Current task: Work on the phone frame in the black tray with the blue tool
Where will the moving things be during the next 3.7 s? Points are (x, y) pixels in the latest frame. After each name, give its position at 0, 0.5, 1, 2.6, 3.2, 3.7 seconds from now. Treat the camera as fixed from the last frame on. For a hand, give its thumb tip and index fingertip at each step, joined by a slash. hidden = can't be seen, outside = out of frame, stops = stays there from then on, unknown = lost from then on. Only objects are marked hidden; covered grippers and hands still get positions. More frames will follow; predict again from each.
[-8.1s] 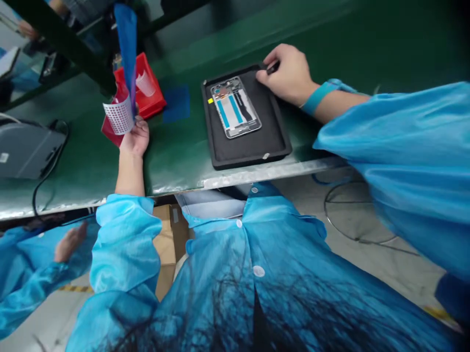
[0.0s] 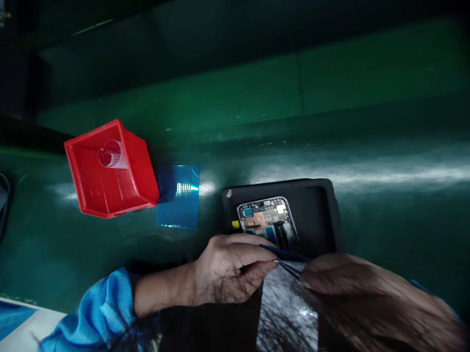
bunch of white, blue and red sticker sheets: (288, 303) (288, 303) (287, 300) (286, 297) (278, 311) (240, 320)
black tweezers: hidden hidden (354, 252) (311, 218) hidden hidden
left hand: (278, 268)/(278, 268) (277, 268)/(280, 271) (277, 271)/(279, 268) (278, 273)/(281, 271) (269, 269)/(270, 267) (250, 318)/(238, 272)

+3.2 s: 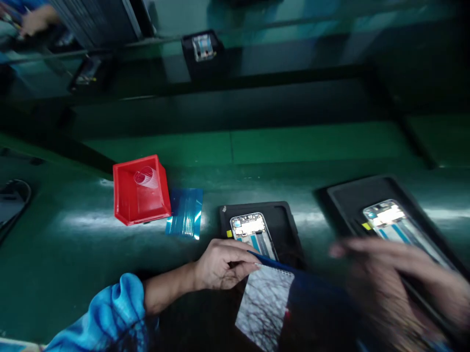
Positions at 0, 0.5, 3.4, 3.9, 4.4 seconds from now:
bunch of white, blue and red sticker sheets: (266, 301) (237, 319) (271, 310) stops
black tray with phone frame: (261, 237) (261, 231) (219, 128) stops
left hand: (258, 266)/(258, 268) (245, 304)/(234, 280) (267, 291)/(275, 285) (268, 286)/(273, 282) (272, 284)/(274, 282)

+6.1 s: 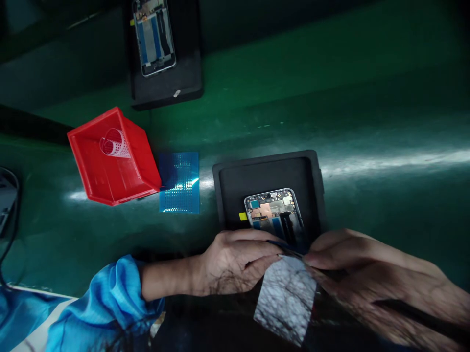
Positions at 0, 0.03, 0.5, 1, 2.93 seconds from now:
black tweezers: (360, 291) (360, 291) (358, 293) (360, 300) (380, 276)
left hand: (286, 260)/(288, 263) (286, 261)/(288, 263) (285, 261)/(288, 263) (282, 258)/(287, 263) (276, 260)/(285, 253)
right hand: (346, 299)/(341, 305) (346, 299)/(341, 305) (339, 294)/(330, 303) (327, 295)/(329, 311) (323, 245)/(328, 264)

